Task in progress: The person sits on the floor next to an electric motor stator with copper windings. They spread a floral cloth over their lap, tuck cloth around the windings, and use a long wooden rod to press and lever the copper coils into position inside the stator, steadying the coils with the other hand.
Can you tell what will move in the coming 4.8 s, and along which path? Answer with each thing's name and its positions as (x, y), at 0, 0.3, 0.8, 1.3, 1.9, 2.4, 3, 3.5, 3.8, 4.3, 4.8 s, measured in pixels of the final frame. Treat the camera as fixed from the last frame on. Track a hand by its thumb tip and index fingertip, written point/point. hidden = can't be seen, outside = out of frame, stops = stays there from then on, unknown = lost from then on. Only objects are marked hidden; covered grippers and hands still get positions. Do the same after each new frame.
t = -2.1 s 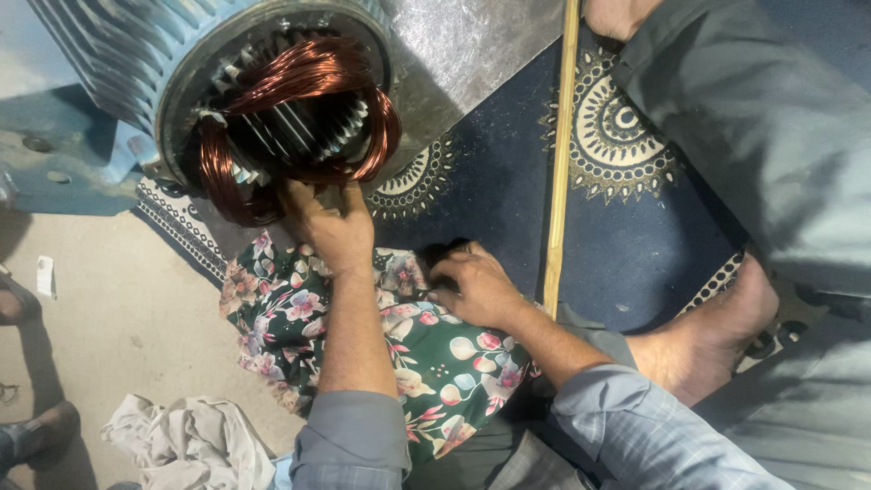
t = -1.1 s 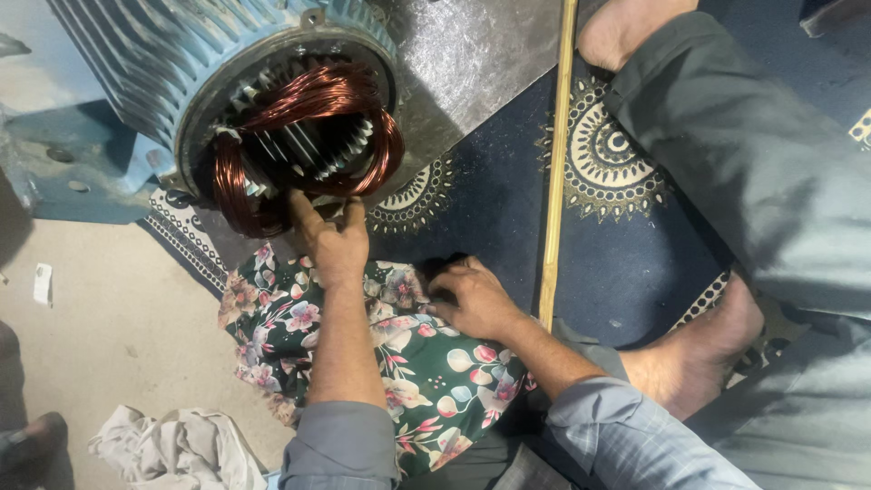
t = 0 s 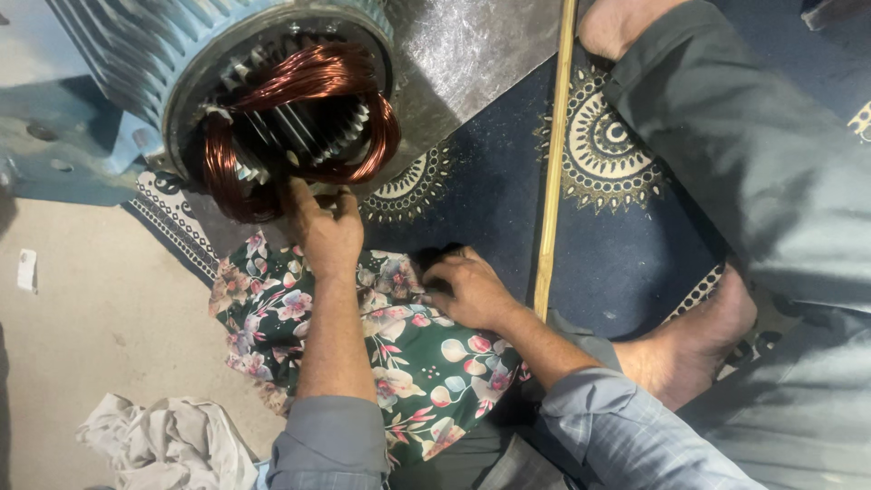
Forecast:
off-white rag: (166, 444) (166, 444) (143, 453) (69, 358) (96, 399) (63, 365) (171, 412) (92, 369) (83, 391) (85, 387) (167, 428)
green floral cloth: (374, 343) (374, 343) (376, 318) (373, 313) (362, 313) (363, 309) stops
left hand: (346, 189)/(291, 171) (280, 282)/(266, 268) (188, 428)/(160, 474) (114, 329)/(70, 343) (165, 377)/(159, 369) (110, 331)/(83, 337) (218, 401)/(211, 378) (117, 368)/(87, 362) (159, 388)/(127, 389) (128, 368)/(104, 381) (244, 428)/(222, 421)
right hand: (428, 301)/(430, 284) (428, 294)/(429, 276) (296, 453)/(265, 407) (271, 436)/(263, 383) (264, 440)/(254, 385) (270, 436)/(258, 381) (270, 441)/(256, 383) (269, 439)/(257, 382) (272, 439)/(258, 382) (271, 437)/(257, 382) (268, 440)/(249, 385)

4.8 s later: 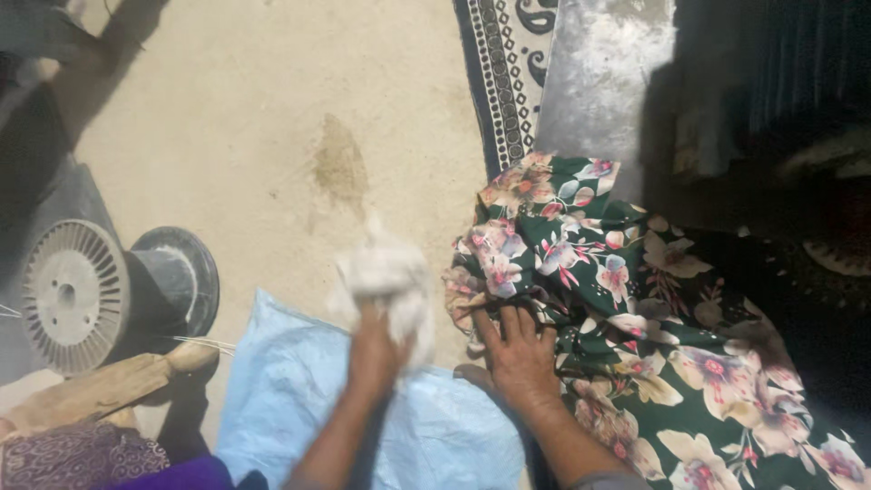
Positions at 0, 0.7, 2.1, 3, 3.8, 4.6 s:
off-white rag: (385, 289) (339, 235) (205, 416) (200, 468) hidden hidden
green floral cloth: (633, 324) (599, 289) (616, 296) (638, 341) (657, 379) (657, 379)
left hand: (410, 323)/(390, 298) (353, 259)/(334, 254) (233, 433)/(212, 452) (454, 426)/(407, 412) (641, 355)/(595, 310) outside
right hand: (459, 373)/(476, 305) (459, 378)/(480, 313) (453, 380)/(476, 315) (470, 378)/(479, 313) outside outside

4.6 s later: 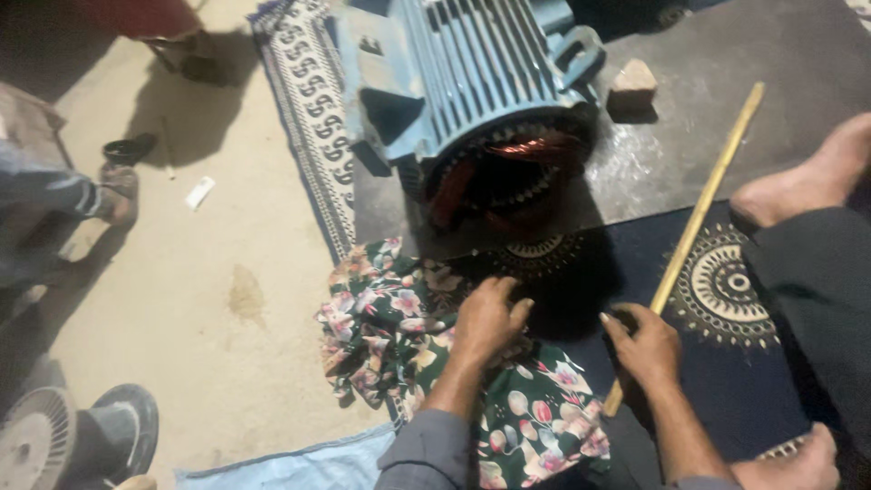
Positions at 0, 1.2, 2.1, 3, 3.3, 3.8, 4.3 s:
long wooden rod: (685, 248) (690, 274) (846, 378) (744, 304) (696, 257) (718, 292) (800, 379)
left hand: (527, 302)/(514, 280) (514, 273)/(490, 260) (591, 401)/(603, 380) (516, 254)/(487, 221) (517, 256)/(485, 223) (509, 264)/(490, 271) (545, 279)/(533, 267)
right hand: (604, 318)/(618, 308) (654, 321)/(662, 307) (850, 376)/(799, 349) (744, 244)/(711, 233) (659, 192)/(633, 188) (650, 202)/(617, 202) (705, 279)/(674, 269)

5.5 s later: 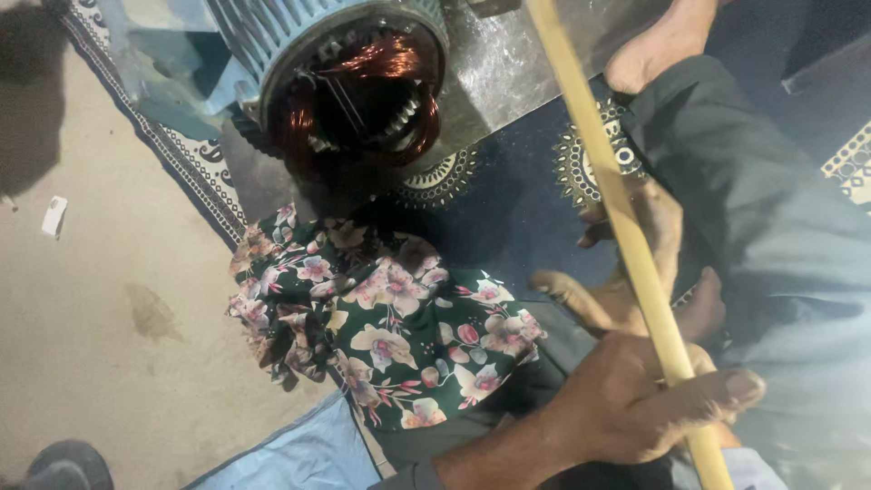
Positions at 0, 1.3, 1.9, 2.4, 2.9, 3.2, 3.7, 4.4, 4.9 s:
long wooden rod: (629, 238) (608, 225) (615, 206) (607, 200) (638, 253) (623, 290) (654, 259) (639, 207) (602, 205)
left hand: (732, 378)/(713, 415) (414, 179)/(400, 155) (405, 177)/(400, 185) (384, 204)/(363, 192) (368, 179)/(358, 173) (353, 170)/(362, 168) (351, 148)/(353, 156) (360, 155)/(363, 168) (366, 154)/(367, 166)
right hand: (552, 268)/(640, 184) (569, 178)/(549, 168) (584, 156)/(559, 127) (542, 121)/(502, 120) (576, 189)/(525, 200) (560, 237)/(524, 234) (665, 246)/(613, 243) (600, 171)/(573, 172) (500, 123)/(482, 119)

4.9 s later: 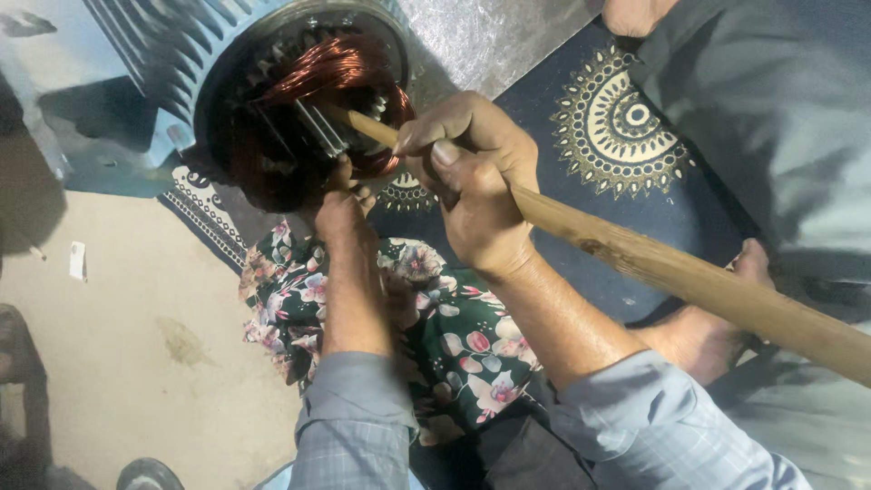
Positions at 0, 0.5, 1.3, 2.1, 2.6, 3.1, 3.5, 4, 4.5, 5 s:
long wooden rod: (592, 235) (570, 330) (482, 312) (636, 330) (559, 236) (593, 268) (612, 372) (639, 337) (566, 314) (539, 281)
left hand: (342, 162)/(348, 173) (321, 167)/(324, 174) (395, 209)/(356, 179) (383, 208)/(339, 167) (392, 207)/(340, 176) (379, 201)/(332, 176) (387, 199)/(335, 173) (356, 208)/(360, 202) (377, 200)/(330, 171) (378, 196)/(326, 168)
right hand: (449, 150)/(428, 146) (468, 265)/(442, 258) (474, 336)/(452, 332) (583, 308)/(552, 292) (404, 132)/(386, 135) (478, 201)/(447, 196) (603, 376)/(575, 371) (635, 332)/(595, 335) (617, 346)/(581, 330) (521, 263)/(494, 258)

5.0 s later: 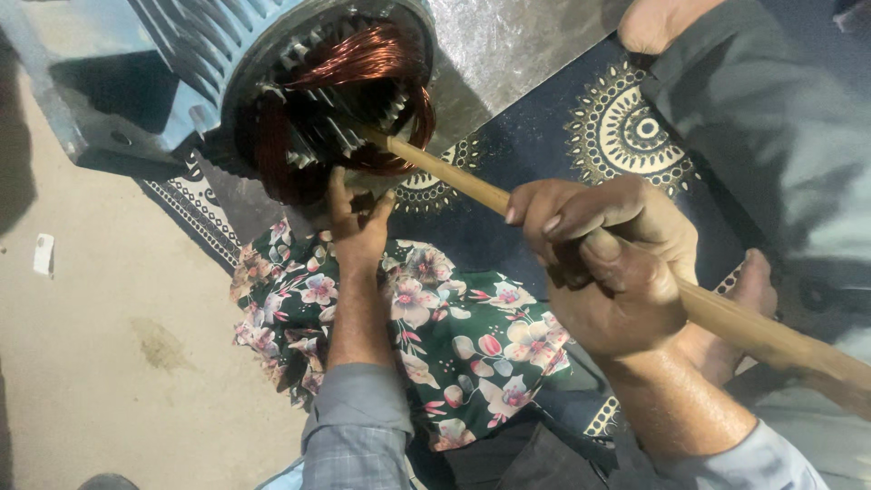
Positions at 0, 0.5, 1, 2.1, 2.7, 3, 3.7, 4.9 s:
long wooden rod: (626, 267) (638, 258) (634, 239) (689, 331) (685, 316) (677, 310) (657, 280) (671, 290)
left hand: (390, 195)/(338, 164) (382, 190)/(344, 159) (382, 199)/(350, 164) (393, 205)/(334, 171) (389, 206)/(342, 172) (372, 211)/(378, 215) (339, 214)/(303, 202) (378, 211)/(357, 189)
right hand: (611, 247)/(572, 245) (666, 245)/(618, 250) (550, 174)/(526, 171) (654, 315)/(613, 313) (696, 313)/(649, 323) (692, 304)/(649, 313) (701, 283)/(664, 292) (701, 290)/(661, 292)

